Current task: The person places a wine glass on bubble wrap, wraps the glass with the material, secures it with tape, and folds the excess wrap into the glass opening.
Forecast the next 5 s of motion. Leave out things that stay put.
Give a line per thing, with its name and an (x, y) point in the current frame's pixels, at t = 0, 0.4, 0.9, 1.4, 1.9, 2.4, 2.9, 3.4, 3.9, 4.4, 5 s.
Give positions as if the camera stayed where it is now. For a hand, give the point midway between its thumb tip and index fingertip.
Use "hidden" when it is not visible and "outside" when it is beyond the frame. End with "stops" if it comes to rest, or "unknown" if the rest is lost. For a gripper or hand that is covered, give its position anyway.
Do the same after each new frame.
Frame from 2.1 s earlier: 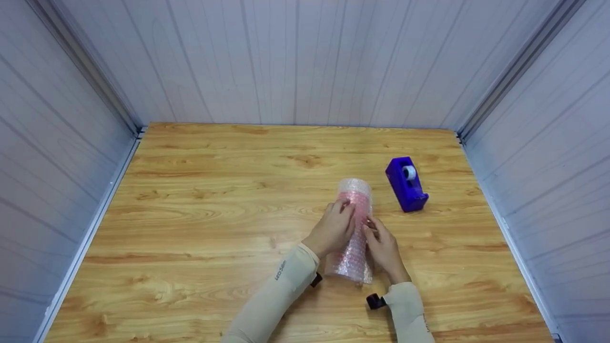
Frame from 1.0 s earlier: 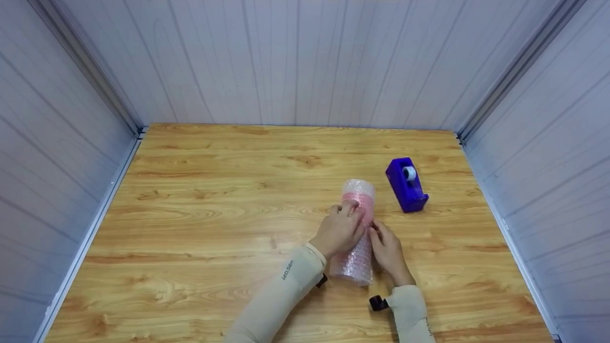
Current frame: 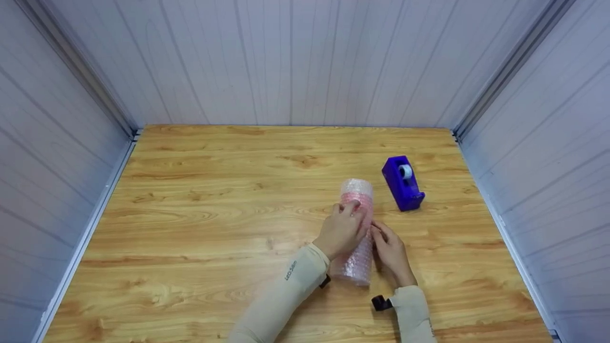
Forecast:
red glass in bubble wrap: (354, 232) (351, 231) (345, 228) (332, 230) (323, 235) stops
left hand: (363, 215) (357, 214) (342, 211) (323, 209) (314, 214) (315, 214) (322, 219) (321, 216) (323, 213) (322, 210) unknown
right hand: (369, 222) (367, 221) (362, 221) (347, 220) (333, 217) (321, 216) (319, 218) (324, 219) (326, 220) (339, 214) (417, 185)

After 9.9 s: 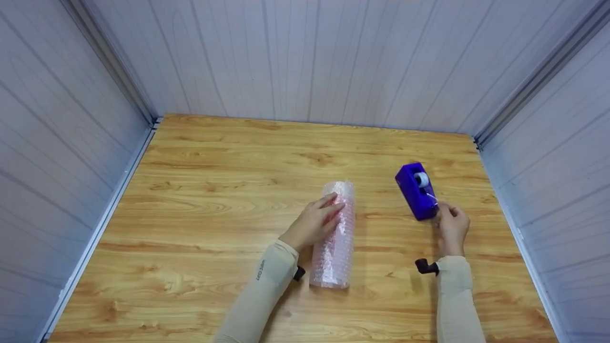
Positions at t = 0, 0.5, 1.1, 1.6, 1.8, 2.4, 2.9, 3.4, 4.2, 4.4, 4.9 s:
strip of clear tape: (435, 199) (438, 205) (440, 208) (438, 211) (437, 211) (436, 212) (436, 213) (432, 217) (418, 222) (407, 221) (384, 218)
right hand: (437, 201) (437, 202) (440, 206) (435, 208) (435, 208) (434, 208) (434, 208) (433, 213) (415, 220) (404, 218) (382, 214)

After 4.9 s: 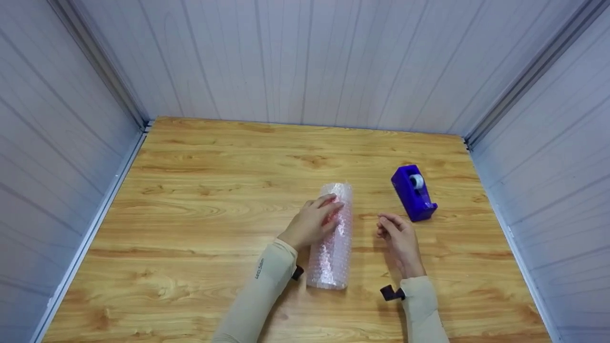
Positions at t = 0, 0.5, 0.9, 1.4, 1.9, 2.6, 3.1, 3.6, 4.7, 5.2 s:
strip of clear tape: (379, 218) (365, 214) (354, 210) (345, 208) (344, 208) (342, 208) (342, 208) (344, 209) hidden hidden
left hand: (339, 210) (339, 211) (339, 211) (339, 210) (339, 210) (339, 211) (339, 211) (337, 211) (335, 205) (325, 204)
right hand: (376, 214) (363, 210) (350, 208) (342, 207) (341, 207) (340, 206) (342, 206) (346, 210) (345, 213) (342, 217)

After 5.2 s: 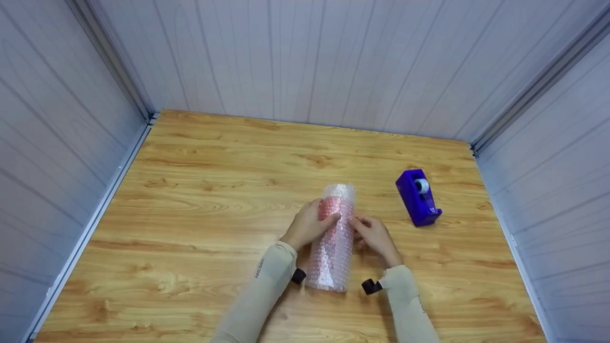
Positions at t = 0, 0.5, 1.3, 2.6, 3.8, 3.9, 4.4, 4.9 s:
red glass in bubble wrap: (333, 237) (331, 237) (336, 225) (344, 206) (341, 208) stops
right hand: (345, 219) (344, 220) (350, 205) (355, 203) (356, 201) (357, 200) (353, 200) (348, 203)

